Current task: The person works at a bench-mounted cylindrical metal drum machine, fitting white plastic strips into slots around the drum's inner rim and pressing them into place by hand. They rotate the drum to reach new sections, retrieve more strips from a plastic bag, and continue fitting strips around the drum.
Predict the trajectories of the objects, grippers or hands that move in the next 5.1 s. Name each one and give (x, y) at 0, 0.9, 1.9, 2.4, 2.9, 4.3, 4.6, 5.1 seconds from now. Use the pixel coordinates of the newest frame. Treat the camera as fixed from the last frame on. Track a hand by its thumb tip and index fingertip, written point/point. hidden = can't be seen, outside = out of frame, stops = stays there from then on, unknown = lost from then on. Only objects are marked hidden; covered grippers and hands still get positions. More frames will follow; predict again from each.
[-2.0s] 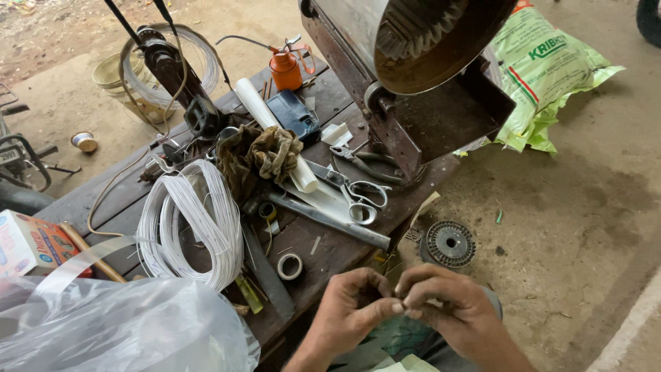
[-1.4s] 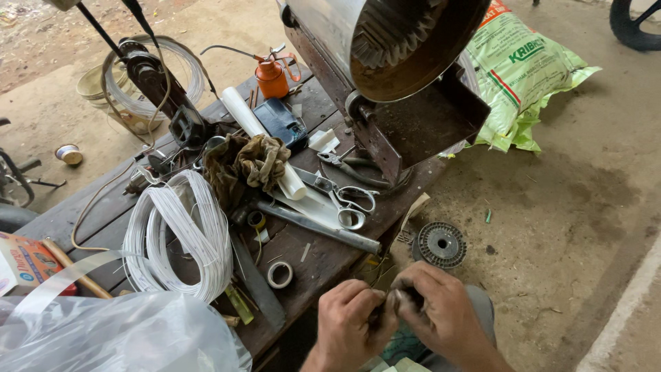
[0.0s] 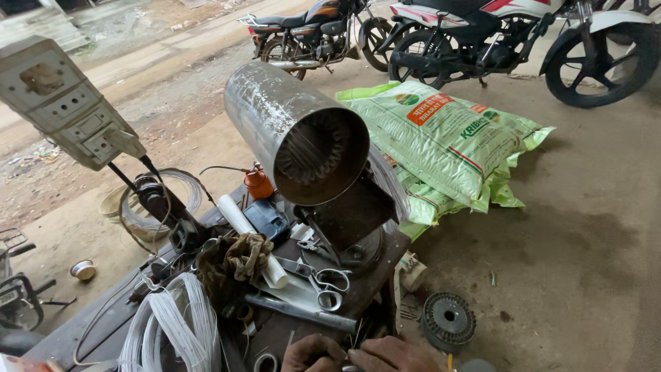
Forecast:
cylindrical metal drum: (292, 129) (292, 129) (244, 139) (261, 136) (240, 141) (256, 137) stops
brown metal swivel cradle: (336, 212) (303, 218) (283, 212) (285, 214) (283, 215) (296, 215) stops
thin white plastic strip: (349, 367) (341, 170) hidden hidden (304, 173) hidden hidden hidden
left hand: (334, 359)/(336, 355) (315, 263)/(313, 242) (280, 261)/(276, 239) (279, 264)/(274, 242) (278, 264)/(275, 241) (300, 258)/(294, 236) (306, 258)/(301, 242) (306, 258)/(302, 238)
right hand: outside/(356, 354) (333, 170)/(325, 149) (293, 182)/(283, 160) (315, 161)/(320, 155) (307, 192)/(295, 168) (318, 176)/(314, 161) (304, 166)/(300, 155) (306, 166)/(299, 154)

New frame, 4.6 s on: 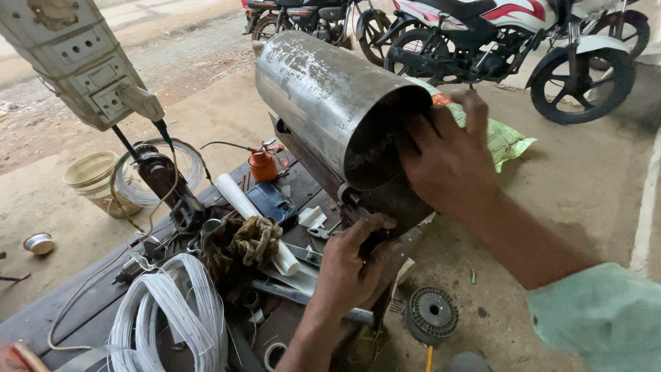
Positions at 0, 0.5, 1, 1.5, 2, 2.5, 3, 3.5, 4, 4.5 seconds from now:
cylindrical metal drum: (341, 106) (342, 107) (343, 106) (344, 105) (344, 105) (346, 104) (337, 103) (344, 95) (328, 103) (319, 109)
brown metal swivel cradle: (353, 199) (355, 198) (354, 198) (357, 196) (354, 194) (356, 196) (344, 183) (356, 168) (396, 188) (395, 199)
left hand: (394, 244)/(389, 226) (394, 244)/(389, 221) (396, 240)/(391, 219) (397, 240)/(392, 219) (397, 237)/(390, 214) (400, 239)/(392, 216) (412, 228)/(407, 207) (234, 111)/(232, 103) (263, 64)/(267, 58) (260, 67)/(264, 59)
right hand: (410, 142)/(405, 130) (406, 143)/(399, 129) (412, 149)/(403, 125) (416, 152)/(417, 134) (407, 157)/(404, 123) (406, 156)/(408, 124) (397, 115)/(409, 115) (412, 104)/(415, 96) (413, 96)/(422, 89) (409, 102)/(416, 95)

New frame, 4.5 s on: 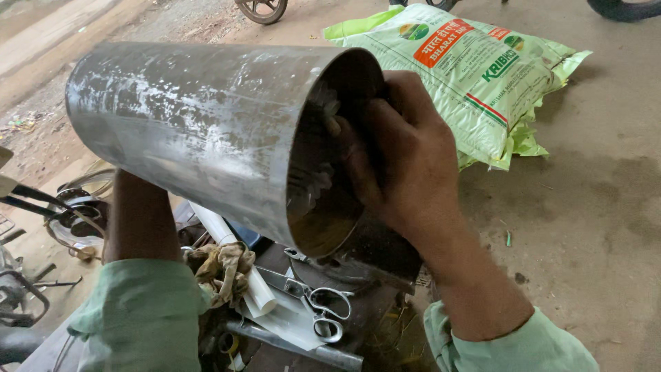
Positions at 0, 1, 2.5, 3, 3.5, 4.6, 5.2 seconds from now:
cylindrical metal drum: (222, 139) outside (90, 264) (120, 234) (115, 249) (163, 249) (203, 246)
brown metal swivel cradle: (367, 256) outside outside stops
bunch of white plastic strips: hidden outside (42, 369) (40, 363) outside hidden hidden
left hand: (138, 75)/(144, 59) outside outside outside outside (158, 365)/(68, 289) (194, 362)/(70, 320)
right hand: (344, 128)/(355, 112) outside/(77, 301) (281, 334)/(245, 307) (288, 293)/(254, 271) (294, 293)/(252, 278) (272, 331)/(234, 296) (284, 315)/(243, 286)

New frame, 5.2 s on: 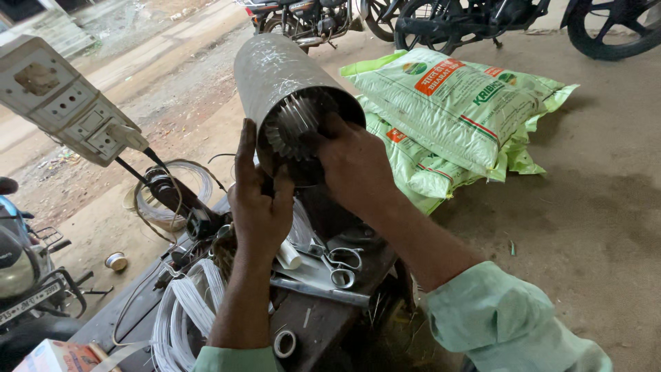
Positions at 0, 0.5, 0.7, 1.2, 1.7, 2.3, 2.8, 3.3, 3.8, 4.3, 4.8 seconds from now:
cylindrical metal drum: (294, 105) (292, 106) (293, 111) (286, 104) (276, 103) (264, 98) (262, 105) (273, 100) (271, 107) (280, 106) (272, 109)
left hand: (282, 171)/(246, 123) (279, 172)/(241, 125) (277, 173)/(243, 125) (271, 141)/(269, 83) (279, 175)/(243, 113) (270, 170)/(241, 99) (271, 160)/(241, 93) (277, 177)/(236, 109) (272, 177)/(233, 112) (276, 182)/(240, 116) (270, 179)/(238, 109)
right hand: (325, 157)/(306, 138) (315, 168)/(296, 151) (334, 166)/(321, 138) (361, 166)/(352, 145) (349, 162)/(318, 120) (322, 164)/(298, 132) (330, 161)/(313, 118) (329, 164)/(314, 144) (316, 175)/(290, 149) (299, 173)/(295, 150) (331, 175)/(317, 143)

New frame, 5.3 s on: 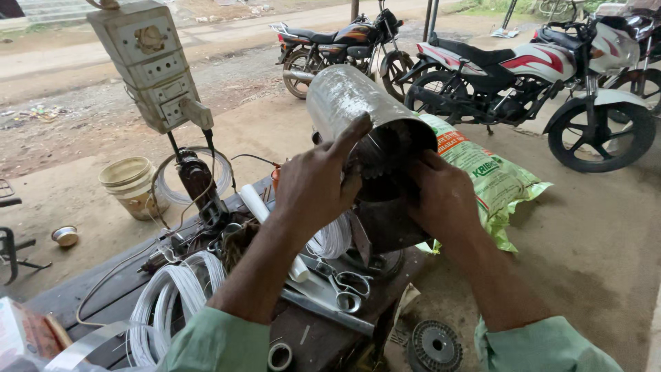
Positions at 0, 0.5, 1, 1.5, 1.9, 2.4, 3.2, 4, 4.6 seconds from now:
left hand: (353, 172)/(368, 111) (348, 182)/(347, 123) (348, 189)/(347, 125) (352, 174)/(367, 111) (357, 189)/(341, 133) (346, 180)/(357, 114) (347, 173)/(368, 109) (344, 174)/(368, 109) (344, 184)/(362, 116)
right hand: (405, 188)/(402, 164) (389, 186)/(382, 160) (388, 189)/(378, 159) (406, 181)/(404, 155) (400, 190)/(387, 171) (389, 190)/(380, 165) (379, 195)/(377, 170) (362, 188)/(365, 171) (386, 190)/(388, 161)

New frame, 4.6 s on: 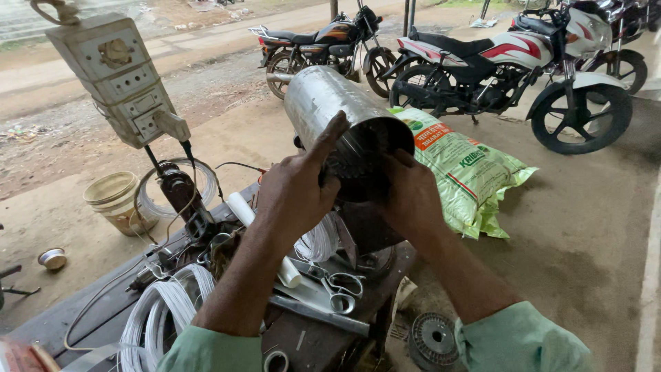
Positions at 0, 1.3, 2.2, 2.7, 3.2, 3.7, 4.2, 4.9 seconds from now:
cylindrical metal drum: (349, 126) (363, 128) (362, 129) (357, 124) (358, 123) (350, 121) stops
left hand: (328, 184)/(340, 114) (336, 181)/(318, 130) (344, 180)/(337, 123) (344, 185)/(327, 132) (344, 182)/(333, 128) (343, 163)/(349, 104) (342, 184)/(323, 123) (342, 186)/(324, 126)
right hand: (372, 187)/(372, 158) (364, 200)/(369, 162) (408, 169)/(410, 148) (372, 188)/(364, 160) (380, 178)/(385, 148) (385, 172)/(392, 160) (374, 181)/(367, 153) (379, 188)/(375, 169)

